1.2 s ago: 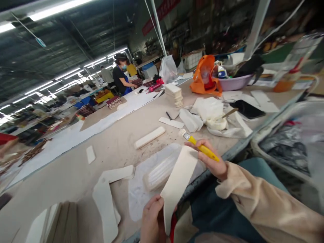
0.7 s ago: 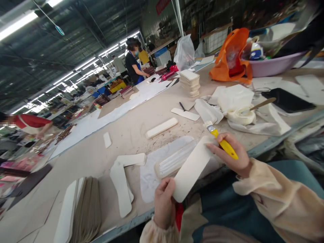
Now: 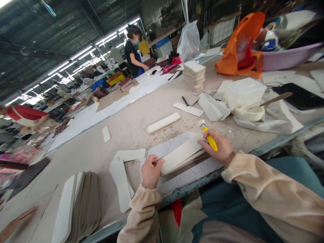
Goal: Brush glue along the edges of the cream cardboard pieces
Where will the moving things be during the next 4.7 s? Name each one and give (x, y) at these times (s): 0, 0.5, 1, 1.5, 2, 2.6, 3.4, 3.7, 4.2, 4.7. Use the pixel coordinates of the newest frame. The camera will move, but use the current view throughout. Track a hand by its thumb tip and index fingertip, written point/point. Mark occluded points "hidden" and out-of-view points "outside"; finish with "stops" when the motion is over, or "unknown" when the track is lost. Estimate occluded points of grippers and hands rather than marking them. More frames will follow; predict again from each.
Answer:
yellow-handled glue brush: (210, 138) (208, 137) (186, 155) (213, 141) (213, 139) (225, 125) (234, 130) (234, 130) (232, 130) (231, 132)
cream rounded strip: (181, 154) (180, 156) (180, 157) (181, 154) (182, 154) (194, 153) (231, 177) (229, 169) (228, 172) (221, 177)
left hand: (162, 160)/(159, 159) (162, 159)/(161, 159) (163, 161)/(161, 158) (162, 160)/(160, 157) (162, 160)/(161, 156) (182, 162)/(181, 161) (214, 170)/(218, 171) (229, 194)/(228, 185) (230, 199)/(227, 187) (219, 199)/(220, 191)
right hand: (200, 141)/(205, 139) (202, 142)/(203, 140) (180, 168)/(184, 160) (203, 146)/(208, 143) (203, 144)/(208, 140) (210, 134)/(222, 129) (219, 131)/(229, 130) (218, 130)/(229, 129) (219, 131)/(228, 130) (216, 137)/(226, 132)

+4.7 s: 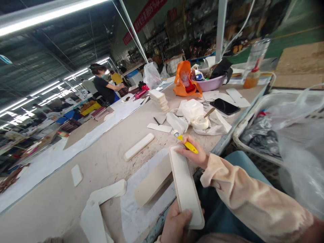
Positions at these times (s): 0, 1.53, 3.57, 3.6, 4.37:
yellow-handled glue brush: (187, 144) (163, 127) (176, 158) (176, 158) (183, 156)
cream rounded strip: (186, 187) (143, 150) (137, 147) stops
left hand: (191, 210)/(194, 200) (127, 164)/(127, 163) (151, 207)/(139, 182) (150, 206)/(139, 182) (143, 197)/(144, 187)
right hand: (178, 151)/(184, 145) (158, 134)/(163, 130) unknown

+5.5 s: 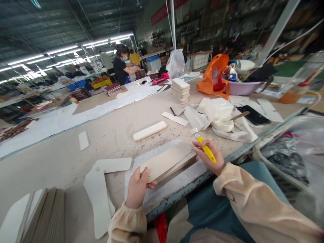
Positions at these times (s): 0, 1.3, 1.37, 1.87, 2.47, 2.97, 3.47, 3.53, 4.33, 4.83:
yellow-handled glue brush: (205, 147) (160, 163) (160, 163) (187, 146) (183, 153) (172, 165) (205, 147) (207, 146) (187, 172) hidden
stack of beige cardboard pieces: (168, 162) (158, 173) (157, 172) (165, 167) (162, 168) (160, 167) (165, 166) (165, 165) (163, 167) (172, 169)
left hand: (150, 169)/(149, 168) (158, 183)/(140, 160) (158, 183)/(140, 160) (157, 181)/(149, 164) (157, 183)/(142, 160) (157, 183)/(143, 160) (156, 180)/(148, 163) (156, 180)/(149, 163) (155, 181)/(145, 161) (141, 187)/(128, 173)
right hand: (196, 151)/(201, 146) (153, 159)/(156, 165) (154, 158)/(156, 165) (180, 142)/(182, 148) (177, 148)/(177, 154) (166, 162)/(168, 168) (197, 144)/(197, 149) (199, 142)/(199, 147) (182, 170)/(178, 169) unknown

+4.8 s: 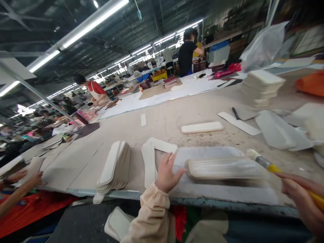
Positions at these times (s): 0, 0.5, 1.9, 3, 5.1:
yellow-handled glue brush: hidden hidden (281, 161) (247, 165) outside
cream rounded strip: (149, 164) (150, 157) (227, 164) (216, 165) (278, 192)
left hand: (184, 172)/(175, 155) (152, 172)/(151, 177) (197, 162)/(193, 157) (195, 162)/(191, 159) unknown

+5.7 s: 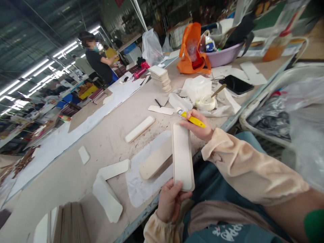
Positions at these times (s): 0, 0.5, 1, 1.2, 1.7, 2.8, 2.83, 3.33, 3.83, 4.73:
yellow-handled glue brush: (192, 119) (191, 122) (191, 123) (191, 122) (192, 124) (190, 125) (189, 125) (157, 111) (150, 112) (180, 136)
cream rounded strip: (182, 157) (183, 161) (183, 159) (184, 159) (184, 158) (182, 166) (180, 166) (141, 134) (139, 128) (136, 131)
right hand: (181, 124)/(188, 120) (179, 127)/(187, 123) (180, 128)/(187, 124) (181, 127)/(187, 123) (182, 128)/(189, 124) (180, 129)/(186, 127) (180, 129)/(186, 127) (153, 117)/(157, 114) (148, 117)/(149, 114) (176, 133)/(174, 135)

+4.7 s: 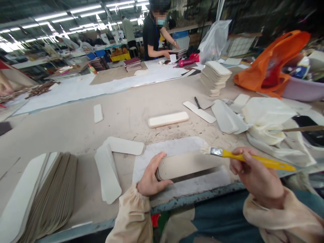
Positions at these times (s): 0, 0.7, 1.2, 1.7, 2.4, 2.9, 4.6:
yellow-handled glue brush: (247, 159) (198, 160) (189, 157) (230, 149) (191, 166) (212, 165) hidden
stack of beige cardboard pieces: (190, 166) (181, 168) (180, 168) (188, 165) (182, 167) (183, 165) (193, 164)
left hand: (173, 183)/(165, 153) (172, 182)/(159, 149) (170, 178)/(158, 148) (169, 176)/(159, 149) (170, 178)/(159, 149) (170, 177)/(159, 149) (133, 181)/(124, 168)
right hand: (243, 152)/(234, 153) (193, 160)/(189, 159) (183, 154)/(185, 158) (222, 146)/(222, 150) (186, 162)/(185, 165) (204, 161)/(203, 165) unknown

